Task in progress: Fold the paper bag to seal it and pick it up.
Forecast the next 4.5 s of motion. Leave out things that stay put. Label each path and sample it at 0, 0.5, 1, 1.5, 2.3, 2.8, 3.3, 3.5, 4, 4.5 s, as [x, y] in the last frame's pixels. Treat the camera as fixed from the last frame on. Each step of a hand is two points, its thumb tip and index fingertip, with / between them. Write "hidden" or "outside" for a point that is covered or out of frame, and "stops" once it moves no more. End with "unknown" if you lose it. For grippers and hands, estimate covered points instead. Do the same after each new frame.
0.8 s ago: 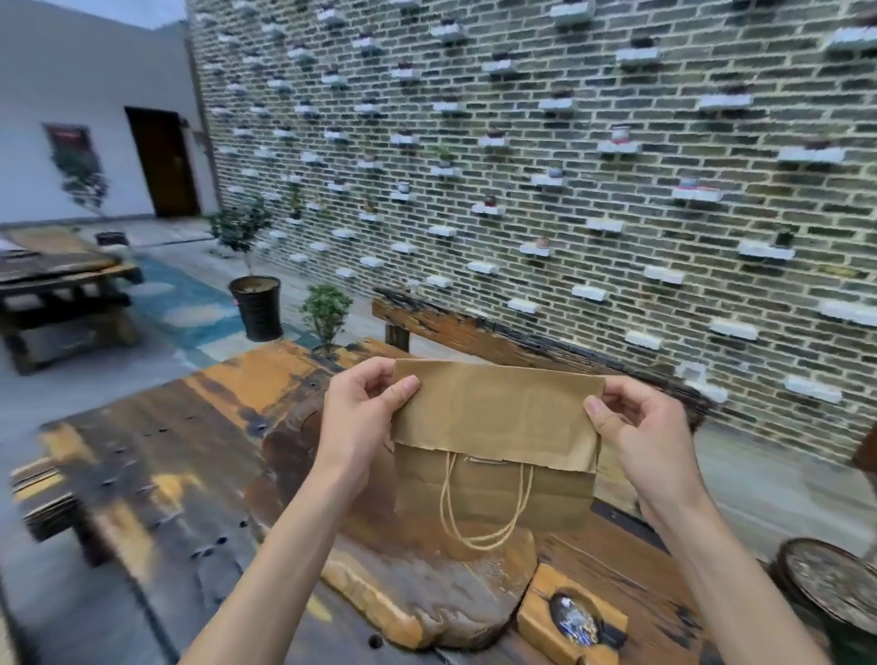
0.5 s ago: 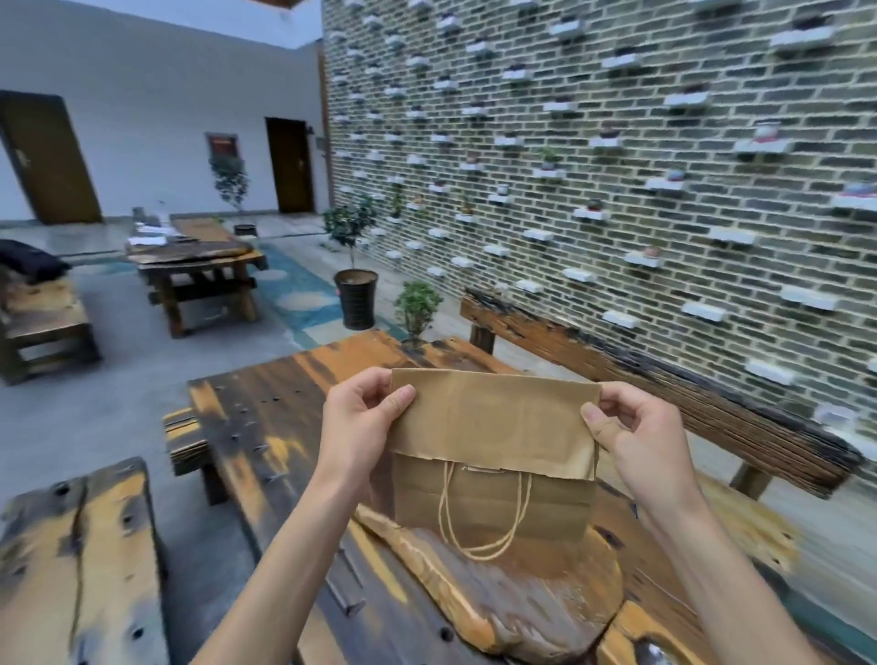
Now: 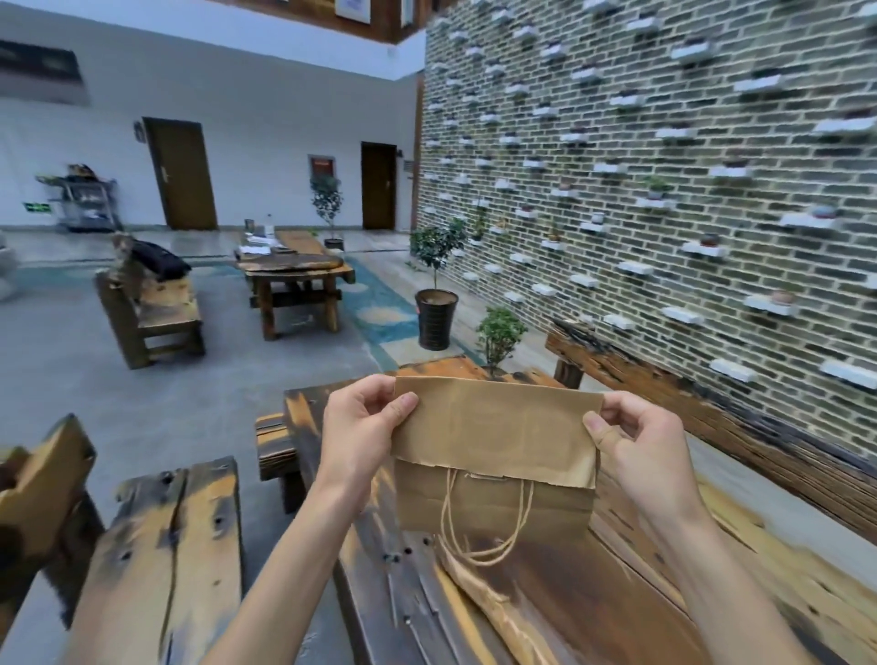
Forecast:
brown paper bag with handles: [495, 457] [381, 402] [351, 336] [362, 296] [380, 300] [396, 343] [406, 377] [405, 384] stops
left hand: [414, 395]/[416, 395] [321, 358]/[325, 357] [308, 307]/[312, 303] [334, 273]/[334, 273] [373, 284]/[366, 281] [392, 331]/[390, 328] [399, 364]/[401, 364] [397, 373]/[399, 373] [398, 380]/[401, 377] [401, 382]/[403, 382]
right hand: [587, 415]/[578, 411] [454, 365]/[442, 356] [404, 315]/[393, 304] [404, 285]/[397, 275] [412, 298]/[408, 294] [418, 349]/[419, 346] [423, 389]/[425, 387] [419, 398]/[419, 392] [415, 403]/[421, 402] [411, 391]/[412, 391]

